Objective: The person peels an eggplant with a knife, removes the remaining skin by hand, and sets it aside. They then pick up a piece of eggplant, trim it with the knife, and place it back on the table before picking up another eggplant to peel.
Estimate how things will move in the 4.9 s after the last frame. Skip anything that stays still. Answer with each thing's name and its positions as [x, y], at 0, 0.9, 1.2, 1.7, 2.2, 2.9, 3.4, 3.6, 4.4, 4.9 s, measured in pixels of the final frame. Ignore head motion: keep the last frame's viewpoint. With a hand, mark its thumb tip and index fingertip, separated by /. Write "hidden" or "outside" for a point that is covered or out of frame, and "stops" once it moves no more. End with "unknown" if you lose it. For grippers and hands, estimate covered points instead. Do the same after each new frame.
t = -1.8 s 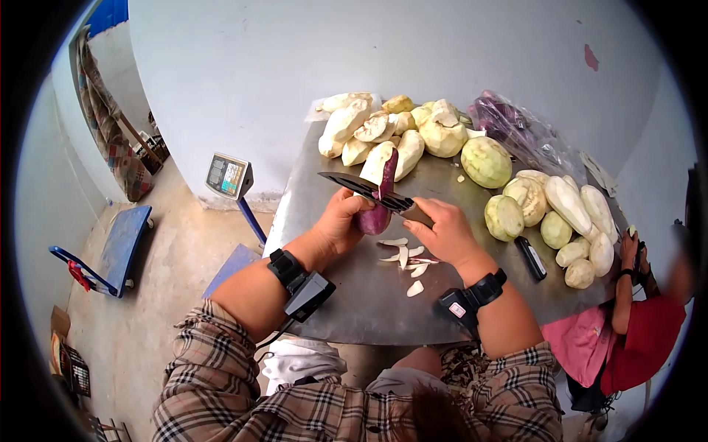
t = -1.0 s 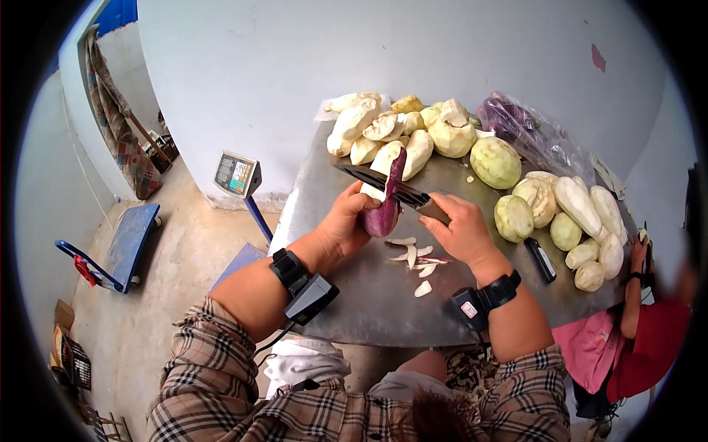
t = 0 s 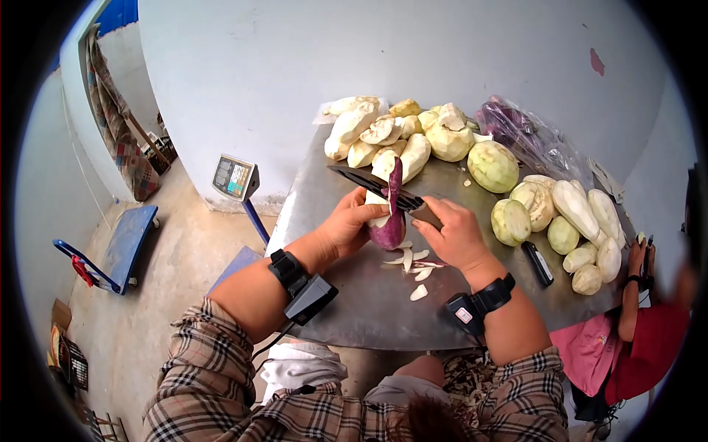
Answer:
partly peeled purple eggplant: [386, 201] [375, 205] [374, 204] [371, 201] [367, 195] [347, 181] [354, 187] [364, 193] [380, 207] [388, 208]
black-bladed kitchen knife: [395, 193] [405, 186] [410, 183] [414, 182] [425, 173] [438, 211] [433, 191] [425, 188] [415, 191] [450, 168]
left hand: [388, 208]/[390, 192] [376, 209]/[384, 188] [373, 209]/[383, 185] [369, 209]/[382, 182] [361, 207]/[374, 177] [348, 185]/[348, 169] [357, 186]/[349, 163] [376, 196]/[370, 170] [398, 209]/[392, 188] [407, 251]/[397, 201]
right hand: [417, 223]/[425, 200] [424, 218]/[433, 196] [429, 214]/[437, 193] [431, 214]/[439, 195] [440, 209]/[449, 187] [459, 205]/[457, 198] [434, 229]/[444, 222] [424, 227]/[433, 219] [420, 227]/[426, 215] [436, 218]/[438, 210]

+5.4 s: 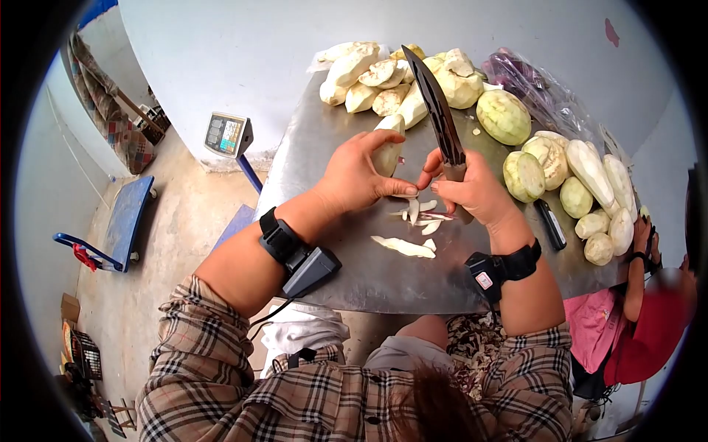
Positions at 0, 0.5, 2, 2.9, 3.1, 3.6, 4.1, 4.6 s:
partly peeled purple eggplant: [386, 149] [380, 136] [368, 121] [374, 132] [372, 128] [372, 132] [371, 129] [375, 138]
black-bladed kitchen knife: [442, 124] [445, 116] [375, 149] [374, 161] [362, 178] [367, 170] [371, 165] [393, 142]
left hand: [412, 194]/[397, 140] [380, 138]/[373, 111] [333, 108]/[373, 118] [358, 120]/[384, 139] [354, 116]/[375, 136] [355, 120]/[380, 144] [366, 122]/[375, 144] [367, 132]/[374, 154]
right hand: [434, 185]/[427, 169] [453, 158]/[448, 151] [405, 178]/[425, 167] [406, 189]/[423, 166] [398, 202]/[409, 173] [402, 194]/[421, 170] [404, 191]/[427, 172] [418, 175]/[443, 165]

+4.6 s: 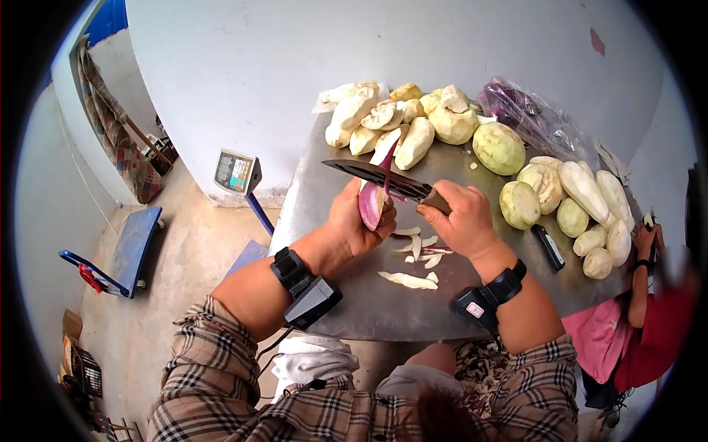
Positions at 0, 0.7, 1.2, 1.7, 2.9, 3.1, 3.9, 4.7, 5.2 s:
black-bladed kitchen knife: [394, 182] [374, 206] [384, 192] [390, 186] [419, 174] [411, 168] [423, 179] [416, 192] [410, 197]
left hand: [371, 174]/[377, 193] [361, 165]/[388, 183] [368, 174]/[385, 192] [373, 181]/[382, 195] [351, 165]/[375, 169] [357, 163]/[383, 167] [366, 165]/[388, 170] [363, 161]/[384, 166] [357, 156]/[381, 166]
right hand: [417, 211]/[439, 200] [403, 228]/[421, 212] [409, 218]/[431, 204] [414, 212]/[437, 202] [441, 198]/[451, 194] [437, 198]/[441, 198] [447, 193]/[449, 217] [440, 203]/[452, 227] [436, 209]/[448, 232]

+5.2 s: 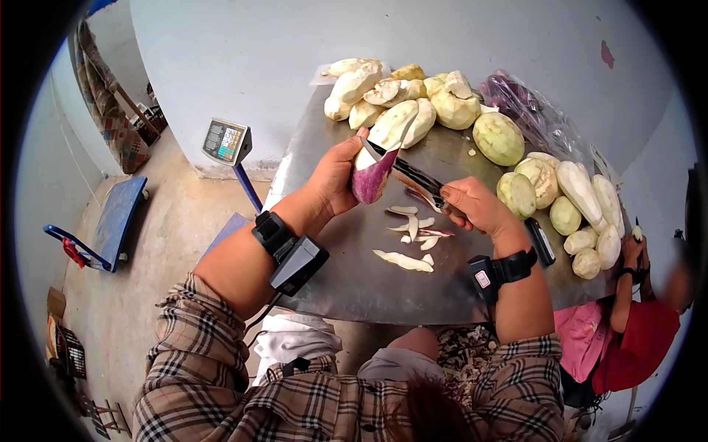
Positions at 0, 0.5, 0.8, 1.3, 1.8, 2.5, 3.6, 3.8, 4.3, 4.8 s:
partly peeled purple eggplant: [383, 152] [386, 155] [396, 170] [395, 166] [389, 158] [379, 148] [370, 151] [372, 161] [385, 172] [387, 179]
black-bladed kitchen knife: [414, 176] [410, 179] [403, 187] [399, 191] [398, 193] [395, 203] [423, 162] [422, 162] [414, 179] [411, 184]
left hand: [363, 127]/[387, 140] [369, 128]/[395, 146] [380, 141]/[405, 158] [379, 142]/[401, 154] [369, 135]/[393, 147] [359, 129]/[384, 136] [359, 133]/[378, 135] [363, 135]/[382, 140] [376, 140]/[395, 150] [384, 142]/[400, 157]
right hand: [440, 190]/[449, 214] [438, 194]/[450, 216] [432, 196]/[444, 216] [427, 199]/[439, 218] [426, 202]/[435, 219] [425, 209]/[433, 220] [448, 180]/[451, 196] [446, 179]/[452, 201] [438, 189]/[450, 201] [440, 195]/[447, 203]

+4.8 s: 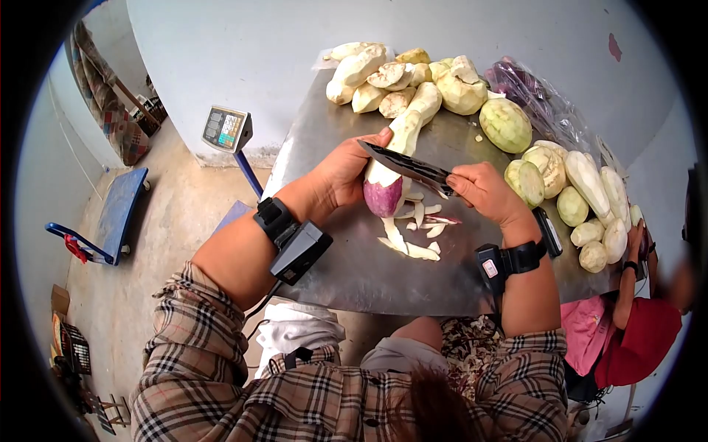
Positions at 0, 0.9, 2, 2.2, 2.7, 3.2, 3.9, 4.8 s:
partly peeled purple eggplant: [392, 165] [391, 164] [382, 156] [378, 154] [375, 152] [378, 151] [382, 153] [403, 134]
black-bladed kitchen knife: [417, 170] [407, 182] [404, 188] [409, 189] [406, 189] [402, 191] [399, 200] [462, 115]
left hand: [388, 125]/[406, 141] [387, 129]/[403, 141] [375, 123]/[390, 130] [370, 120]/[386, 128] [365, 118]/[383, 126] [371, 119]/[388, 126] [372, 119]/[390, 126] [371, 116]/[383, 118]
right hand: [447, 182]/[455, 190] [438, 192]/[443, 198] [435, 196]/[445, 198] [438, 195]/[449, 196] [438, 196]/[450, 195] [433, 197]/[446, 196] [429, 202]/[443, 199] [443, 174]/[448, 151]

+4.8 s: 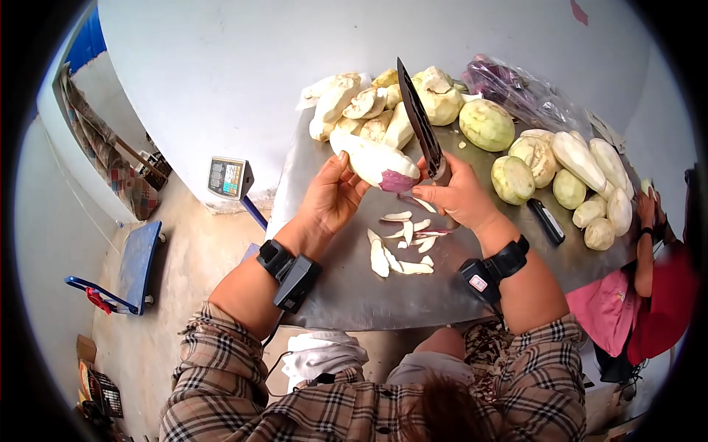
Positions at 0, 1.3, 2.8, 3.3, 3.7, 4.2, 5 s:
partly peeled purple eggplant: [374, 160] [399, 187] [368, 191] [372, 191] [370, 190] [373, 191] [352, 158]
black-bladed kitchen knife: [423, 130] [459, 127] [392, 167] [393, 164] [403, 162] [401, 161] [440, 126]
left hand: [343, 150]/[357, 149] [398, 218]/[396, 191] [387, 191]/[388, 180] [393, 201]/[394, 186] [388, 206]/[390, 184] [389, 214]/[394, 186] [372, 185]/[368, 155]
right hand: [415, 190]/[418, 168] [429, 171]/[432, 157] [432, 185]/[432, 176] [435, 182]/[434, 177] [441, 182]/[438, 172] [438, 183]/[437, 172] [453, 160]/[455, 156]

